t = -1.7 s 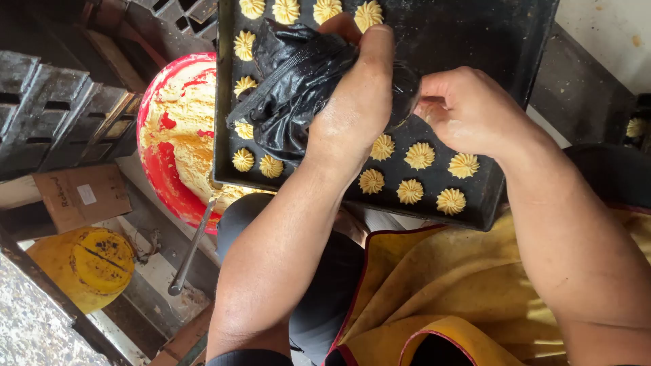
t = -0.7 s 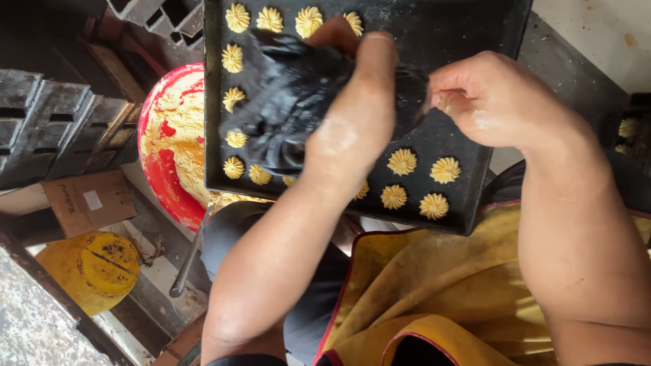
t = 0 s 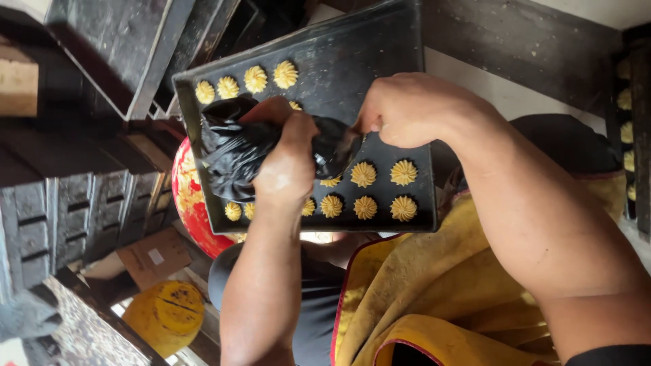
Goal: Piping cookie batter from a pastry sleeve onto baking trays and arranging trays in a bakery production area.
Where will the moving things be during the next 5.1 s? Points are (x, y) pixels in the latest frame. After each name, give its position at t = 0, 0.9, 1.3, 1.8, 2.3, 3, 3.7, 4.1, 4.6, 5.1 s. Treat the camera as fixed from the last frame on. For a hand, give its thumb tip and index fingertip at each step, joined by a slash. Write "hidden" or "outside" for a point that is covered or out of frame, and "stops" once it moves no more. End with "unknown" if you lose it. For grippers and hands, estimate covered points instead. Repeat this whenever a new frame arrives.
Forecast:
black piping bag: (280, 148) (285, 136) (306, 137) (319, 114) (272, 143) (247, 121) (246, 108) (250, 106) (270, 81) (270, 92)
left hand: (303, 118)/(299, 131) (310, 93)/(295, 98) (338, 102)/(333, 106) (369, 113)/(345, 127) (290, 147)/(267, 60) (256, 95)/(246, 105) (266, 82)/(259, 88) (261, 66)/(253, 76) (297, 77)/(286, 93) (297, 62)/(303, 69)
right hand: (398, 128)/(357, 135) (418, 110)/(382, 115) (421, 116)/(393, 123) (409, 130)/(398, 135) (353, 135)/(321, 100) (337, 99)/(309, 105) (344, 100)/(320, 109) (337, 96)/(315, 99) (349, 94)/(340, 87) (357, 83)/(338, 85)

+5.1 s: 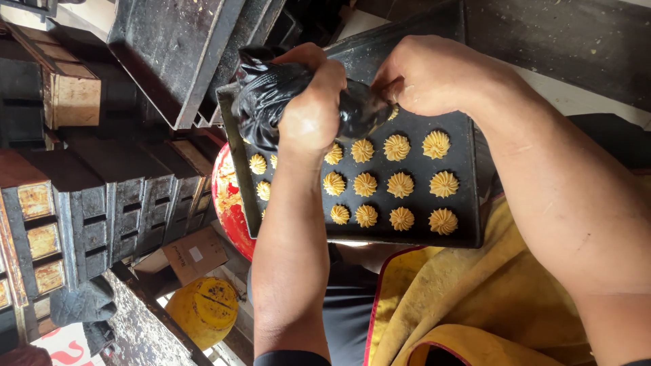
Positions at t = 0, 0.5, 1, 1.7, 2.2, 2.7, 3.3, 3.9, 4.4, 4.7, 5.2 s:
black piping bag: (308, 102) (302, 106) (356, 79) (347, 103) (222, 184) (138, 233) (179, 218) (288, 213) (308, 228) (324, 220) (321, 216)
black baking tray: (356, 137) (356, 137) (356, 137) (356, 137) (360, 149) (355, 145) (333, 142) (318, 153) stops
left hand: (335, 73)/(340, 79) (320, 62)/(311, 74) (403, 70)/(386, 87) (367, 54)/(363, 70) (238, 138)/(222, 169) (136, 188)/(127, 216) (193, 166)/(189, 196) (306, 223)/(275, 158) (281, 201)/(316, 200) (305, 190)/(326, 190) (307, 185)/(324, 203)
right hand: (392, 91)/(373, 94) (393, 89)/(371, 91) (423, 112)/(415, 104) (432, 82)/(415, 76) (428, 52)/(445, 31) (482, 117)/(496, 90) (423, 177)/(450, 162) (385, 204)/(366, 200) (353, 180)/(348, 172) (370, 170)/(360, 168) (394, 157)/(368, 165)

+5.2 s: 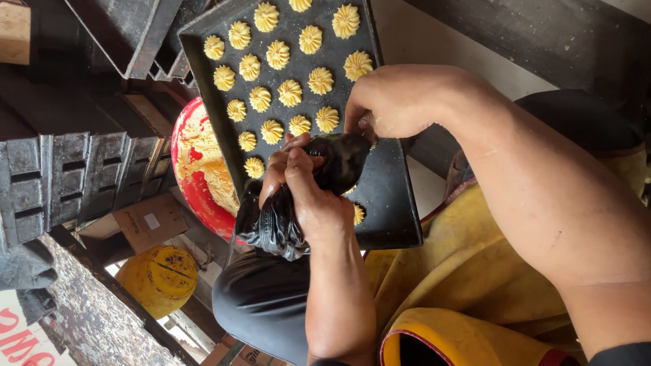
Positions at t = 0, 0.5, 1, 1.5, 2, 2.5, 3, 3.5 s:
black piping bag: (305, 188) (302, 178) (315, 210) (316, 211) (314, 225) (326, 242) (324, 246) (129, 293)
black baking tray: (303, 117) (303, 117) (303, 117) (303, 117) (303, 117) (303, 117) (303, 117) (311, 129)
left hand: (291, 154)/(310, 174) (315, 147)/(323, 170) (302, 172)/(321, 195) (327, 182)/(331, 208) (322, 204)/(323, 227) (330, 221)/(336, 244) (360, 230)/(345, 255) (96, 311)/(84, 309)
right hand: (383, 126)/(354, 134) (386, 128)/(366, 138) (373, 153)/(360, 160) (385, 151)/(367, 160) (383, 157)/(366, 169) (386, 183)/(381, 195) (392, 186)/(390, 195) (383, 76)/(369, 59)

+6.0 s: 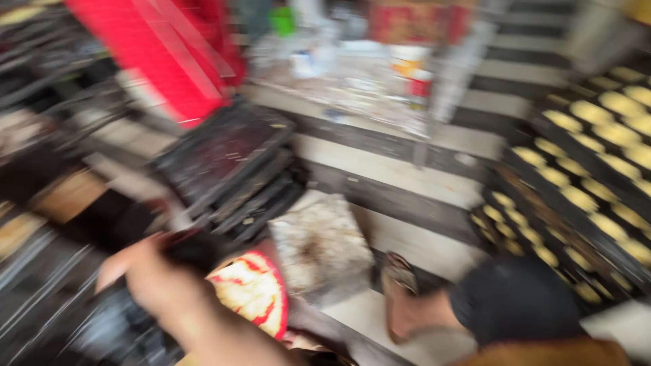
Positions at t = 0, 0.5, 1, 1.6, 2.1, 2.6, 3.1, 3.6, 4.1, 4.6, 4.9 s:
black piping bag: (148, 295) (162, 281) (136, 269) (134, 248) (153, 221) (166, 213) (141, 233) (152, 268) (138, 304) (240, 303) (261, 341)
black baking tray: (224, 155) (224, 155) (247, 127) (292, 113) (351, 130) (398, 144) (400, 110) (358, 218) (348, 232) (353, 216) (353, 216)
left hand: (148, 252)/(153, 246) (148, 219)/(172, 242) (121, 219)/(143, 237) (125, 205)/(142, 219) (147, 184)/(155, 201) (153, 180)/(160, 196) (110, 192)/(137, 215) (86, 234)/(155, 224) (117, 234)/(148, 261) (257, 235)/(278, 256) (276, 302)/(266, 275)

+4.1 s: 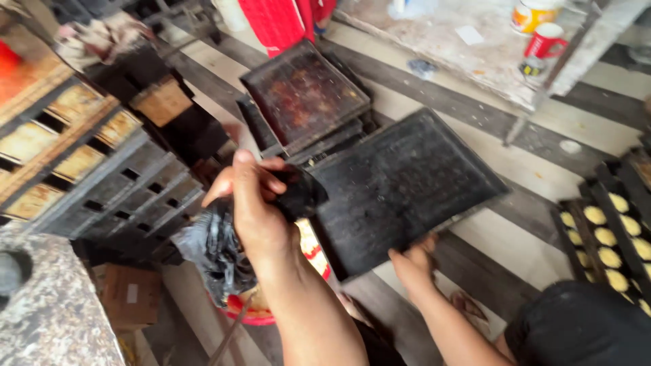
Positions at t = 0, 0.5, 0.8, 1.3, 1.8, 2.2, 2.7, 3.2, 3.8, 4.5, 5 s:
black piping bag: (249, 222) (334, 240) (326, 273) (321, 282) (320, 276) (326, 267) (327, 254) (353, 248) (355, 233) (378, 231) (378, 217)
black baking tray: (397, 193) (409, 179) stops
left hand: (238, 157)/(258, 186) (362, 185)/(373, 207) (364, 246)/(352, 220) (307, 248)/(327, 247) (309, 237)/(331, 245) (332, 226)/(347, 239) (338, 217)/(348, 237) (362, 209)/(376, 225) (380, 210)/(382, 225) (392, 196)/(403, 211) (417, 196)/(412, 213)
right hand: (396, 251)/(428, 229) (417, 246)/(393, 202) (371, 254)/(349, 247) (356, 247)/(343, 244) (359, 241)/(350, 239) (369, 239)/(358, 235) (377, 230)/(366, 226) (396, 225)/(385, 220) (402, 226)/(397, 222) (424, 214)/(412, 212) (427, 215)/(420, 213)

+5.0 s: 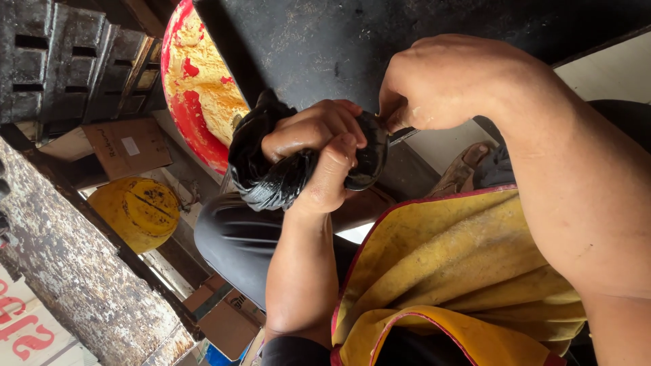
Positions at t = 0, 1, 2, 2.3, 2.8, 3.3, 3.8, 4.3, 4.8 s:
black piping bag: (305, 158) (342, 154) (364, 132) (374, 130) (373, 117) (273, 143) (91, 207) (291, 176) (324, 210)
black baking tray: (387, 41) (387, 41) (387, 41) (387, 41) (387, 41) (400, 37) (380, 24) (361, 50) (361, 50)
left hand: (346, 133)/(339, 164) (369, 107)/(381, 141) (398, 86)/(403, 116) (410, 89)/(415, 116) (443, 92)/(422, 123) (329, 144)/(290, 164) (63, 156)/(88, 176) (300, 121)/(317, 143) (309, 201)/(352, 188)
right hand: (395, 125)/(389, 118) (436, 97)/(417, 91) (459, 88)/(448, 80) (467, 92)/(453, 85) (479, 97)/(460, 88) (493, 121)/(502, 88) (423, 149)/(428, 137) (383, 169)/(339, 109) (394, 177)/(362, 159)

